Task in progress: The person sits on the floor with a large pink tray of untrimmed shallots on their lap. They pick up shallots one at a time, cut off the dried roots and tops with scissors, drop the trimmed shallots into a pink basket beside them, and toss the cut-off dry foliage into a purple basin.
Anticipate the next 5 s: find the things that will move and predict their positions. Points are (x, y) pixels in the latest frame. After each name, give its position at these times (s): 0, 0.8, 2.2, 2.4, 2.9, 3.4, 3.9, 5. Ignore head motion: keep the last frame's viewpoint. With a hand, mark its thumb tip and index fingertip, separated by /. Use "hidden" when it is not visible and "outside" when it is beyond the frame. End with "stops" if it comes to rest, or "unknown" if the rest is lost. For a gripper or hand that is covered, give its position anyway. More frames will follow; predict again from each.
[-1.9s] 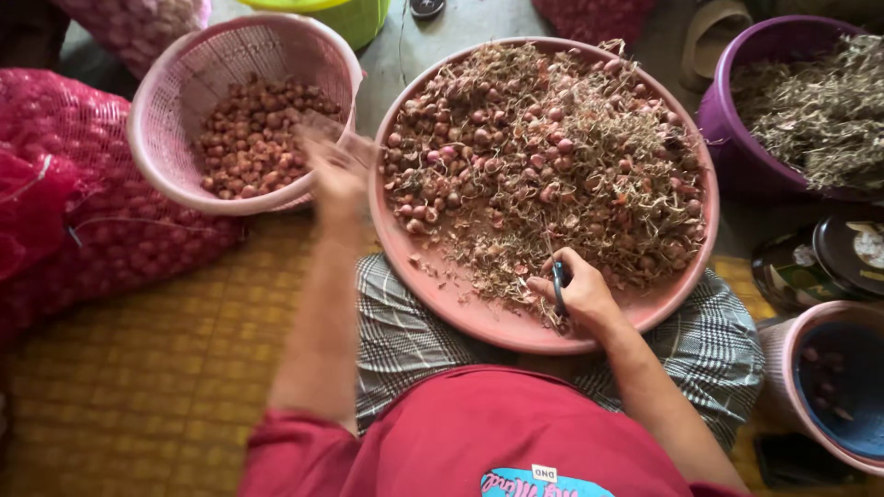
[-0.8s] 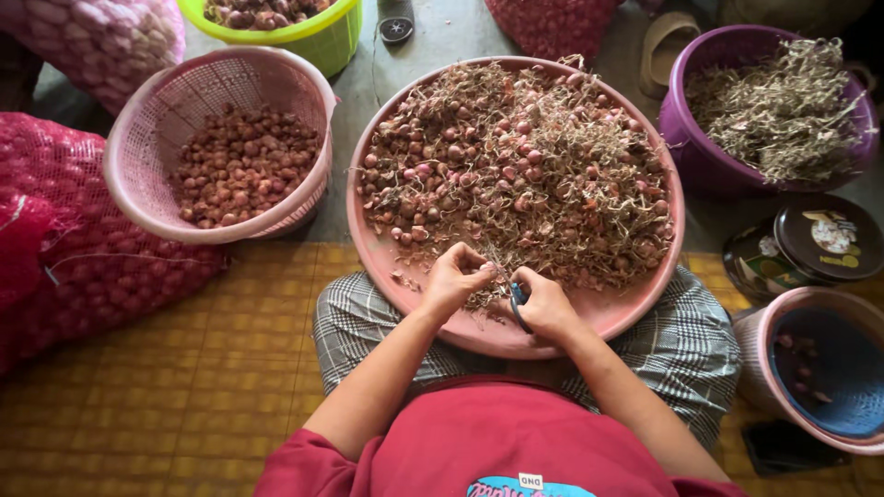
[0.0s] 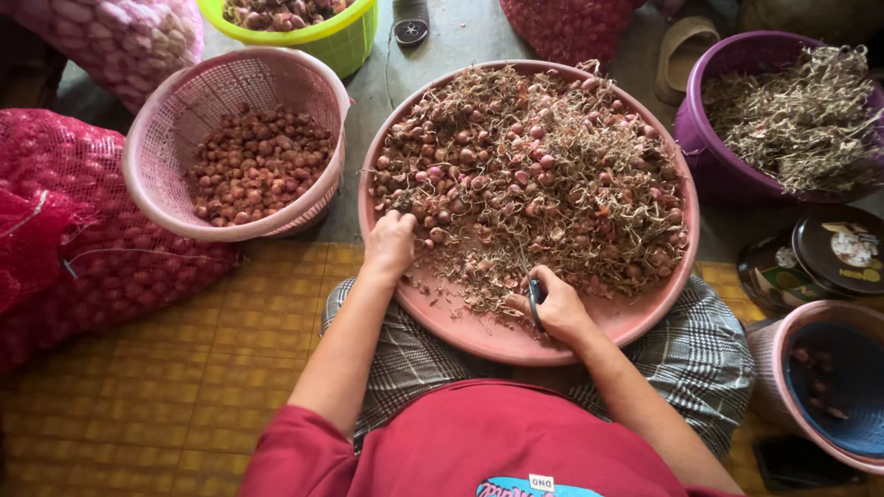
blue and black handled scissors: (533, 290) (585, 266) (585, 286) (576, 290) (580, 298) (591, 289) (587, 289) (582, 227)
small red shallot: hidden hidden (535, 242) (544, 257) (549, 272) hidden hidden hidden
left hand: (411, 230)/(413, 223) (560, 276)/(554, 273) (532, 240)/(530, 230) (544, 253)/(542, 245) (548, 269)/(547, 261) (522, 231)/(519, 238) (475, 221)/(469, 220) (495, 232)/(492, 216)
right hand: (507, 300)/(527, 290) (558, 276)/(569, 254) (555, 301)/(585, 285) (550, 306)/(578, 291) (556, 318)/(579, 302) (564, 304)/(586, 290) (557, 297)/(581, 286) (563, 267)/(560, 213)

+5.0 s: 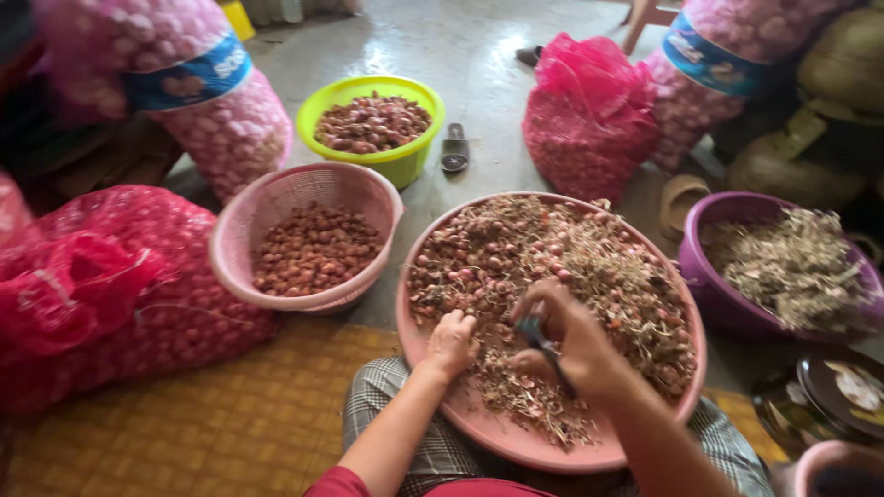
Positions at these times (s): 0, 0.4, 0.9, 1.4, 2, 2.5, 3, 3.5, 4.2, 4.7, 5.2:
blue and black handled scissors: (532, 334) (245, 347) (418, 174) (617, 226) (851, 220) hidden hidden hidden hidden hidden (566, 377)
left hand: (477, 335)/(476, 320) (480, 334)/(489, 317) (479, 339)/(495, 330) (483, 335)/(487, 329) (489, 350)/(484, 336) (492, 343)/(484, 337) (486, 346)/(480, 340) (488, 344)/(483, 339) (494, 347)/(489, 342) (473, 321)/(474, 314) (512, 367)/(511, 353)
right hand: (512, 364)/(517, 320) (261, 454)/(264, 312) (352, 210)/(402, 148) (589, 213)/(614, 226) (852, 190)/(854, 195) outside outside outside outside (787, 396)/(834, 390) (540, 380)/(557, 362)

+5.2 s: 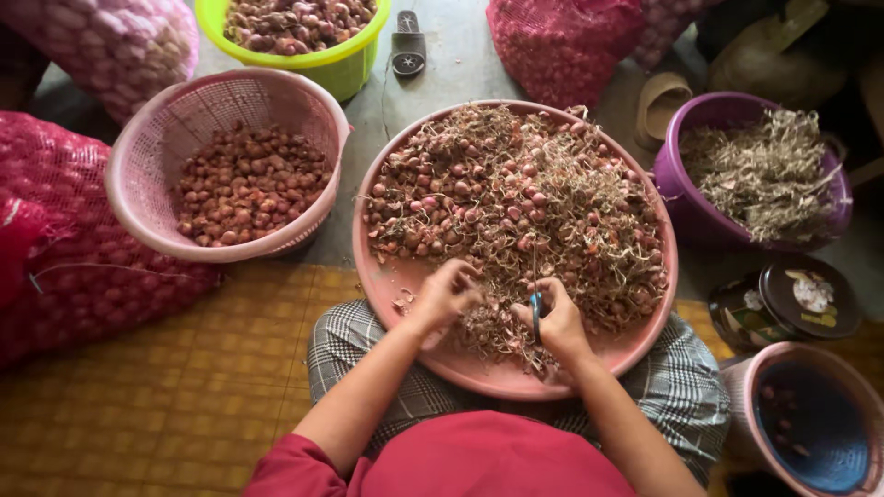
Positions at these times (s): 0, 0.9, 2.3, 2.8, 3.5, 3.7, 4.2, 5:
blue and black handled scissors: (536, 301) (527, 317) (562, 317) (541, 328) (539, 310) (541, 326) (526, 338) (536, 325)
small red shallot: hidden hidden hidden (484, 310) (505, 324) (484, 304) (493, 315) hidden
left hand: (482, 295)/(480, 281) (480, 289)/(484, 280) (471, 291)/(473, 286) (481, 309)/(484, 305) (498, 320)/(501, 318) (479, 297)/(482, 296) (489, 305)/(492, 306) (435, 241)/(444, 233)
right hand: (511, 306)/(527, 286) (507, 336)/(531, 315) (533, 324)/(547, 314) (518, 339)/(530, 320) (512, 320)/(525, 299) (516, 336)/(538, 317) (504, 352)/(520, 340) (515, 335)/(520, 313)

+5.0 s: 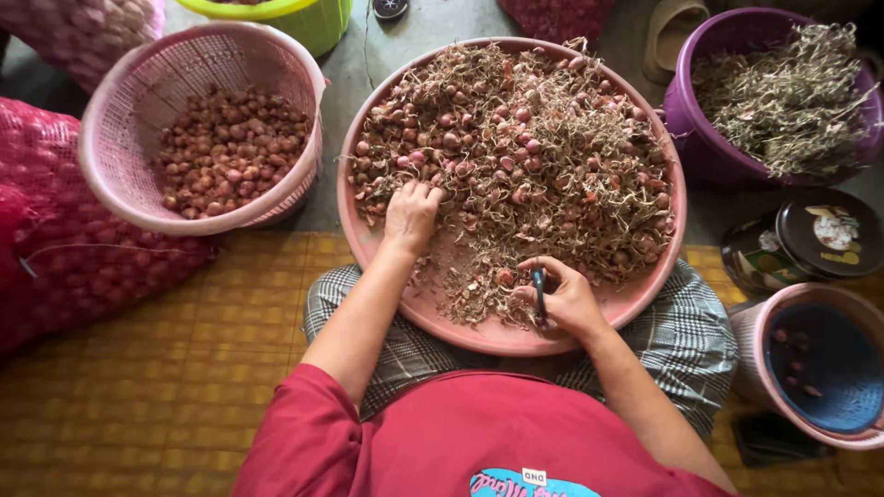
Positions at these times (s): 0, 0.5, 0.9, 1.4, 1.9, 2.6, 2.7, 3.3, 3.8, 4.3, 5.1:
blue and black handled scissors: (537, 282) (534, 254) (532, 258) (528, 287) (531, 281) (517, 292) (517, 290) (541, 282) (537, 280) (516, 280) (525, 289)
small red shallot: hidden (484, 246) (501, 276) (499, 276) hidden hidden hidden hidden hidden hidden hidden
small red shallot: hidden hidden hidden hidden hidden hidden hidden hidden hidden (460, 232) (492, 264)
left hand: (430, 200)/(439, 192) (476, 244)/(483, 239) (500, 275)/(502, 269) (498, 275)/(495, 269) (413, 201)/(415, 195) (485, 262)/(488, 260) (482, 260)/(485, 258) (437, 214)/(456, 184) (429, 218)/(431, 212) (463, 236)/(465, 230) (493, 259)/(491, 257)
right hand: (516, 293)/(521, 270) (507, 273)/(516, 249) (509, 268)/(516, 249) (510, 308)/(523, 291) (508, 301)/(523, 279) (499, 307)/(506, 298) (499, 306)/(505, 294) (519, 291)/(529, 281) (514, 291)/(525, 281) (494, 301)/(517, 281) (502, 302)/(522, 291)

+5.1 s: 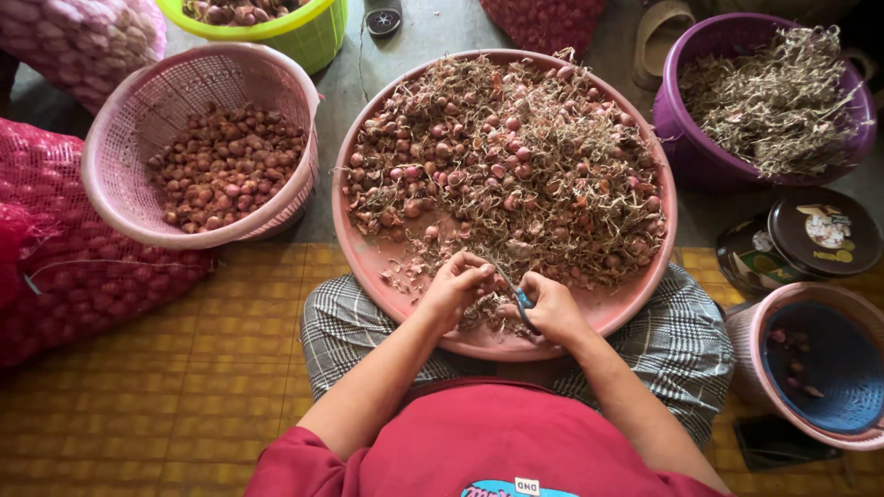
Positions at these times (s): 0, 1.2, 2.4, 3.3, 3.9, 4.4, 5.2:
blue and black handled scissors: (521, 297) (537, 274) (528, 285) (531, 289) (532, 292) (532, 303) (540, 282)
left hand: (488, 268)/(486, 266) (490, 250)/(487, 249) (416, 192)/(413, 190) unknown
right hand: (498, 310)/(519, 299) (508, 285)/(532, 267) (509, 301)/(511, 282) unknown

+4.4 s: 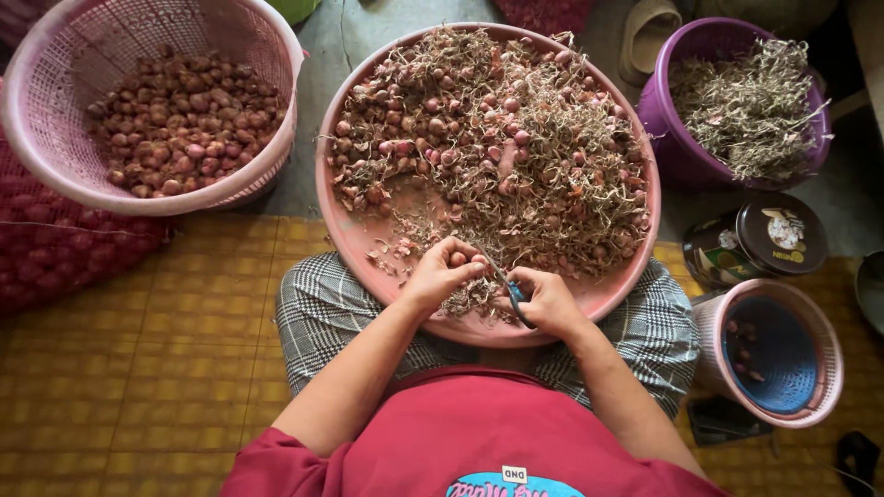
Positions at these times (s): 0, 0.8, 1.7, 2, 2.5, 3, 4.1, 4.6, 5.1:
blue and black handled scissors: (512, 291) (523, 271) (539, 274) (531, 269) (517, 268) (496, 278) (503, 256) (518, 256) (494, 277)
left hand: (479, 262)/(476, 254) (471, 251)/(468, 243) (381, 191)/(380, 192) (369, 188)/(368, 187) (418, 201)/(420, 197) (466, 250)/(464, 242) (476, 264)/(474, 252) (470, 238)/(467, 233) (469, 245)/(465, 239)
right hand: (494, 305)/(502, 293) (497, 286)/(516, 263) (513, 285)/(525, 275) (505, 274)/(517, 266) (493, 280)/(505, 270) (477, 298)/(497, 277) (483, 270)/(490, 242) (490, 266)/(514, 241) (474, 289)/(488, 278)

